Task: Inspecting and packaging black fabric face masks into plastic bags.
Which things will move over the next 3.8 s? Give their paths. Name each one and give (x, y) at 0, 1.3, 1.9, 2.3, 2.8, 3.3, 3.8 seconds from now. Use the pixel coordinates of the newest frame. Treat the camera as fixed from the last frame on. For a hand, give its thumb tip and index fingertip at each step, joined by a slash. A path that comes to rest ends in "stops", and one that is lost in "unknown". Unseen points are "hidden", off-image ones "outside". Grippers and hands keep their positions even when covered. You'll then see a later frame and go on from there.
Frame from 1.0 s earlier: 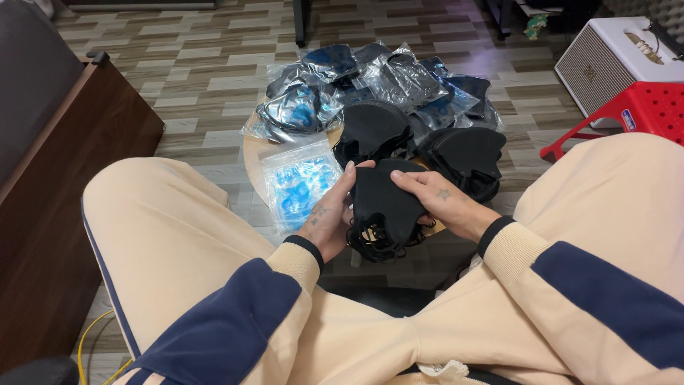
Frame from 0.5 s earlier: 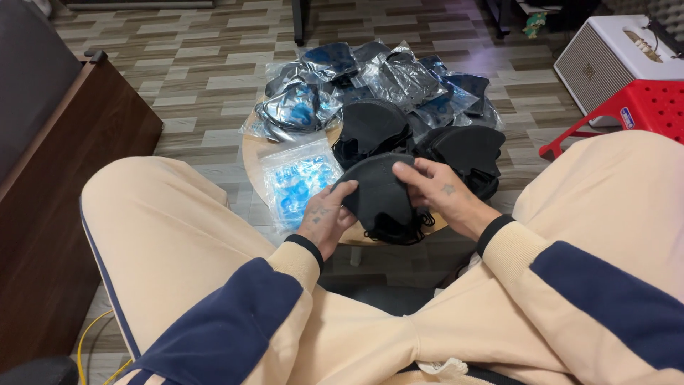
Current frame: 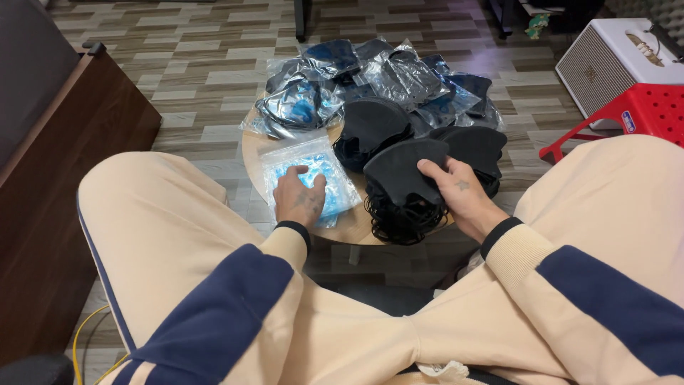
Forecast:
stack of black face masks: (405, 189) (405, 190) (404, 190) (402, 213) stops
single black face mask: hidden hidden hidden (408, 158) (408, 121) (422, 124) (410, 162)
clear plastic bag: (307, 178) (309, 177) (316, 173) (312, 168) (312, 151) (365, 172) (367, 210)
left hand: (323, 179)/(307, 174) (282, 175)/(271, 181) (309, 154)/(295, 150) (317, 148)/(307, 149) (312, 135)/(304, 134) (364, 164)/(358, 160) (380, 180)/(375, 167)
right hand: (415, 162)/(420, 160) (413, 163)/(414, 167) (412, 159)/(412, 165) (415, 143)/(417, 148) (415, 109)/(415, 103) (417, 116)/(410, 99) (405, 167)/(397, 154)

